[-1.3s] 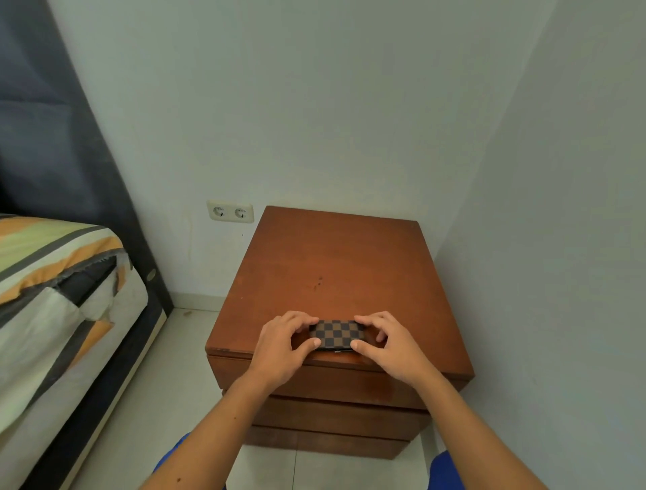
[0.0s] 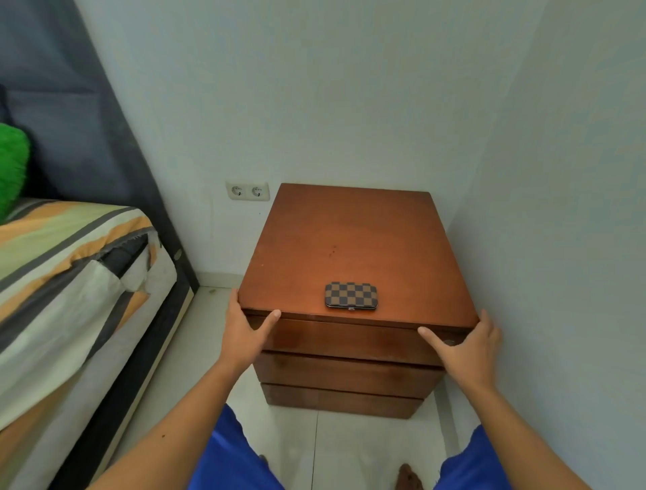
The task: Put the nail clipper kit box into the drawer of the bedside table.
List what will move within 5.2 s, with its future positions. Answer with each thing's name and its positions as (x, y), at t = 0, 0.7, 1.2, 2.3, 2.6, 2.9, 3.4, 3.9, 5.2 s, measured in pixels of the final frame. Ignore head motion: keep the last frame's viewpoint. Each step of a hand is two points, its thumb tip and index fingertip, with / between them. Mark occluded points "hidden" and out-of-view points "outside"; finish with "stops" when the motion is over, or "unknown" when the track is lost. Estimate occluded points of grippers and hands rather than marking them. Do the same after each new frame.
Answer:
brown checkered nail clipper kit box: (351, 296) (351, 296) (351, 296) (351, 296) (351, 296) (354, 293) (350, 336) (343, 371) (333, 349)
wooden bedside table drawer: (353, 340) (347, 339) (348, 372) (348, 441) (348, 441) (348, 441) (348, 441) (348, 441) (337, 399)
left hand: (280, 310)/(248, 288) (257, 318)/(229, 303) (245, 357)/(217, 337) (285, 342)/(271, 310) (311, 311)/(296, 283) (318, 271)/(303, 244) (314, 275)/(300, 252) (316, 279)/(301, 255) (310, 287)/(296, 264)
right hand: (419, 330)/(477, 310) (431, 335)/(470, 317) (450, 379)/(496, 356) (395, 388)/(406, 355) (360, 352)/(372, 314) (350, 308)/(360, 268) (349, 361)/(350, 316) (342, 399)/(342, 356) (348, 414)/(362, 318)

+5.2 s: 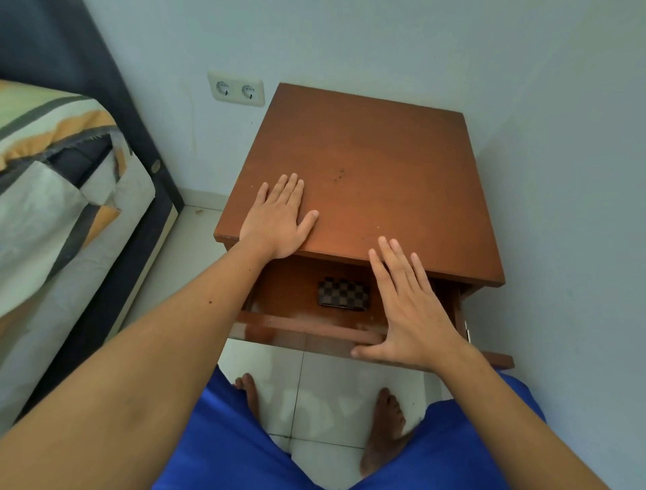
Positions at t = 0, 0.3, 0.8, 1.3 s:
wooden bedside table drawer: (341, 338) (345, 311) (354, 277) (354, 277)
left hand: (315, 208)/(300, 178) (316, 211)/(301, 181) (322, 201)/(306, 171) (319, 220)/(304, 190)
right hand: (348, 349)/(376, 250) (351, 313)/(373, 239) (369, 268)/(383, 230) (373, 231)/(397, 205)

